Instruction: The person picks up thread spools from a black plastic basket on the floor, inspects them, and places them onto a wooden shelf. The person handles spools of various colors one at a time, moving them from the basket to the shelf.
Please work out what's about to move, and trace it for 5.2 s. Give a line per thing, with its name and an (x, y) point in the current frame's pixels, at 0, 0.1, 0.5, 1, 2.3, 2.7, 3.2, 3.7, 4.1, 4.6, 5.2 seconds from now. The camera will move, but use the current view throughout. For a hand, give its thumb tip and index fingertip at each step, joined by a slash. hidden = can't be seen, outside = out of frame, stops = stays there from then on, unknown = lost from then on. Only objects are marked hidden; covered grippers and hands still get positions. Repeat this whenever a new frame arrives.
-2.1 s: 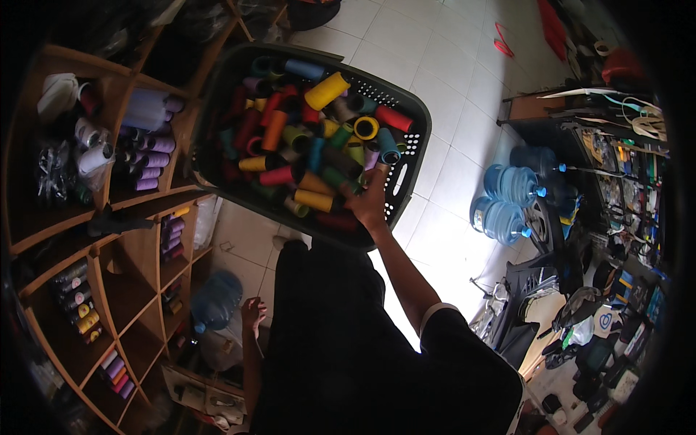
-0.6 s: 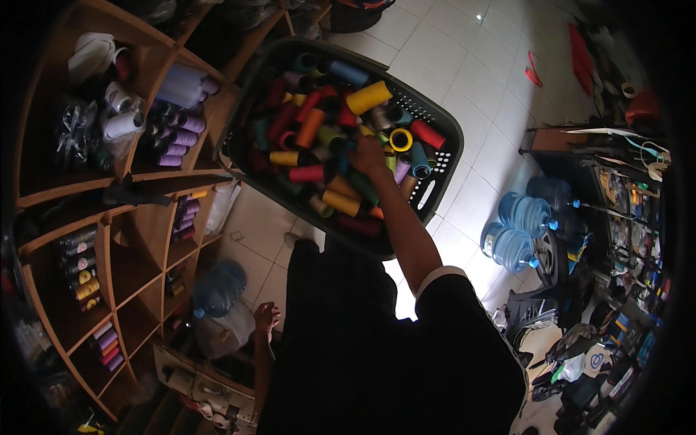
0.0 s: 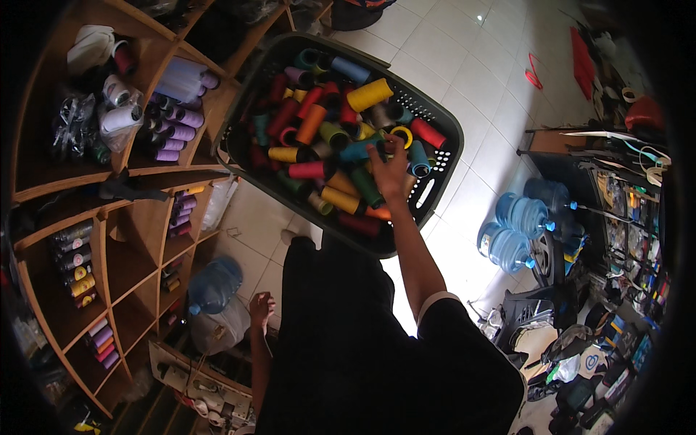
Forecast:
teal thread spool: (362, 150) (366, 151) (363, 176) (315, 196) (338, 292) (311, 266) (310, 291) (273, 232) (242, 206) (224, 223) (235, 231)
left hand: (268, 293)/(270, 294) (265, 282)/(267, 282) (285, 226)/(282, 212) (298, 225)/(296, 210) (288, 294)/(309, 262) (283, 290)/(271, 248) (279, 310)/(275, 278) (252, 286)/(227, 247) (225, 254)/(236, 226) (228, 271)/(244, 224) (258, 277)/(238, 219)
right hand: (368, 148)/(382, 139) (378, 149)/(389, 144) (398, 166)/(390, 168) (334, 231)/(341, 199) (343, 184)/(345, 182) (371, 202)/(356, 178) (321, 276)/(320, 266) (294, 244)/(298, 244) (313, 232)/(318, 233) (375, 248)/(383, 246) (279, 288)/(278, 244)

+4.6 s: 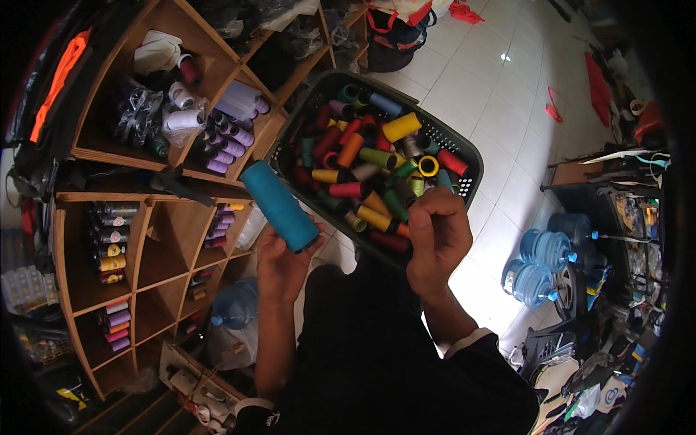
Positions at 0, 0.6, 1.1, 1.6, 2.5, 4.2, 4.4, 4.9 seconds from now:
teal thread spool: (280, 206) (291, 207) (301, 212) (303, 217) (337, 210) (376, 195) (381, 186) (388, 174)
left hand: (279, 241)/(295, 210) (305, 245)/(293, 202) (284, 235)/(291, 203) (304, 231)/(298, 214) (312, 217)/(310, 222) (310, 259)/(304, 260) (308, 261)/(301, 263) (303, 266)/(298, 270)
right hand: (404, 213)/(410, 213) (321, 257)/(327, 216) (337, 238)/(333, 211) (324, 253)/(332, 212) (374, 211)/(346, 210) (380, 203)/(387, 203) (380, 211)/(393, 202) (392, 188)/(395, 179)

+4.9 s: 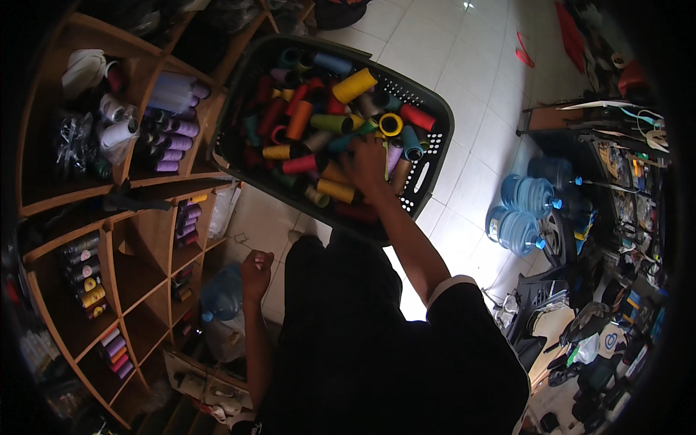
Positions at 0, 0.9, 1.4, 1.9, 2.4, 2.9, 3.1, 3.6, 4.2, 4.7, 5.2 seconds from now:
olive green thread spool: (331, 123) (332, 125) (254, 214) (245, 230) (212, 234) (202, 249) (200, 252) (240, 232) (332, 143) (336, 148) (336, 148)
light grey thread spool: (369, 105) (369, 105) (369, 105) (369, 105) (369, 105) (369, 105) (369, 105) (369, 105) (369, 105) (359, 111) (345, 118)
left hand: (271, 255)/(266, 260) (267, 293)/(271, 298) (273, 232)/(261, 185) (258, 242)/(247, 203) (191, 236)/(220, 197) (178, 236)/(213, 206) (178, 236)/(213, 206) (234, 223)/(236, 199) (256, 261)/(255, 261) (269, 300)/(271, 301) (251, 256)/(251, 254)
right hand: (349, 155)/(352, 145) (347, 124)/(354, 122) (309, 207)/(319, 178) (277, 210)/(282, 201) (342, 152)/(339, 138) (251, 267)/(244, 244) (250, 270)/(249, 257) (268, 240)/(267, 207) (345, 146)/(340, 124) (345, 113)/(351, 107) (361, 118)/(368, 116)

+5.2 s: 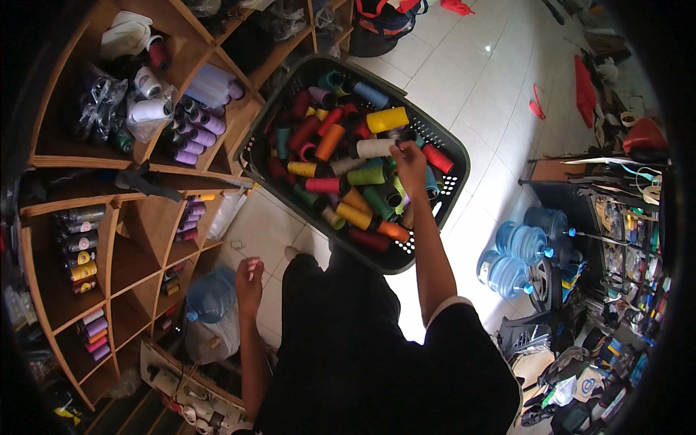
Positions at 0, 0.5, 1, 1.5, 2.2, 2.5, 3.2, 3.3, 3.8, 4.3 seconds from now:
light grey thread spool: (376, 148) (379, 238) (404, 272) (382, 253) (387, 256) (379, 242) (374, 230) (372, 227) (345, 210) (404, 162)
left hand: (259, 263)/(259, 261) (325, 242)/(320, 209) (344, 275)/(331, 251) (346, 267)/(321, 256) (349, 271)/(324, 259) (345, 261)/(319, 248) (345, 262)/(321, 242) (346, 258)/(321, 242) (329, 248)/(315, 237) (285, 258)/(279, 254)
right hand: (390, 151)/(396, 151) (401, 216)/(409, 178) (393, 250)/(378, 220) (355, 218)/(366, 208) (375, 204)/(384, 199) (364, 185)/(372, 185) (358, 196)/(367, 194) (356, 192)/(365, 190) (327, 214)/(333, 195) (395, 169)/(411, 152)

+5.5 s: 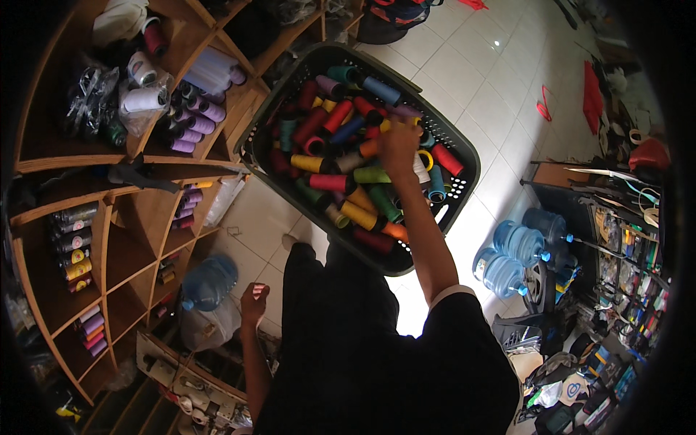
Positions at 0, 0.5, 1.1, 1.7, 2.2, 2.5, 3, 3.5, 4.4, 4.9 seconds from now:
royal blue thread spool: (348, 130) (340, 137) (352, 210) (287, 217) (209, 229) (212, 238) (204, 281) (162, 332) (133, 381) (119, 381)
left hand: (267, 286)/(264, 287) (264, 289)/(262, 289) (314, 239)/(314, 204) (282, 262)/(254, 226) (224, 279)/(198, 246) (240, 286)/(208, 247) (211, 328)/(229, 264) (196, 343)/(163, 328) (145, 383)/(137, 381) (126, 380)/(122, 382)
right hand: (378, 136)/(385, 127) (359, 139)/(355, 121) (375, 213)/(376, 159) (331, 240)/(324, 237) (302, 246)/(300, 213) (242, 258)/(243, 239) (231, 259)/(233, 256) (196, 334)/(174, 310) (143, 376)/(134, 371) (125, 374)/(118, 372)

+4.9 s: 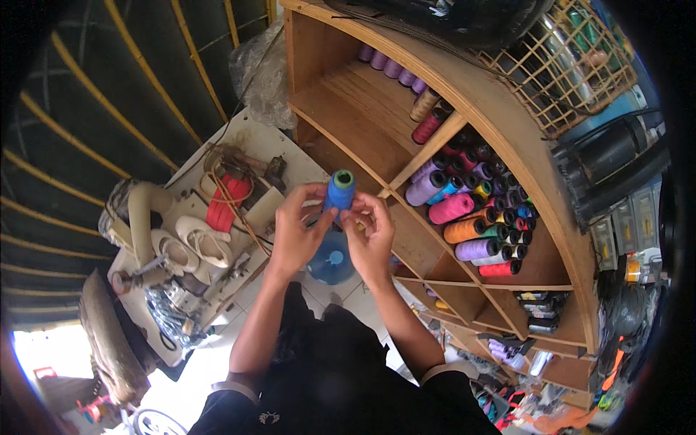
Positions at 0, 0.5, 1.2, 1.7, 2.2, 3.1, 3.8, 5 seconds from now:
royal blue thread spool: (340, 192) (387, 122) (418, 116) (418, 115) (416, 116) (412, 121) hidden hidden
left hand: (334, 210)/(327, 188) (376, 136)/(377, 121) (411, 123)/(414, 110) (410, 121)/(413, 110) (407, 122)/(408, 111) (355, 156)/(359, 154) (317, 296)/(314, 295) (390, 351)/(389, 353)
right hand: (346, 213)/(354, 195) (376, 135)/(395, 132) (379, 104)/(418, 123) (380, 107)/(417, 123) (382, 108)/(414, 124) (349, 192)/(354, 189) (334, 393)/(333, 393) outside

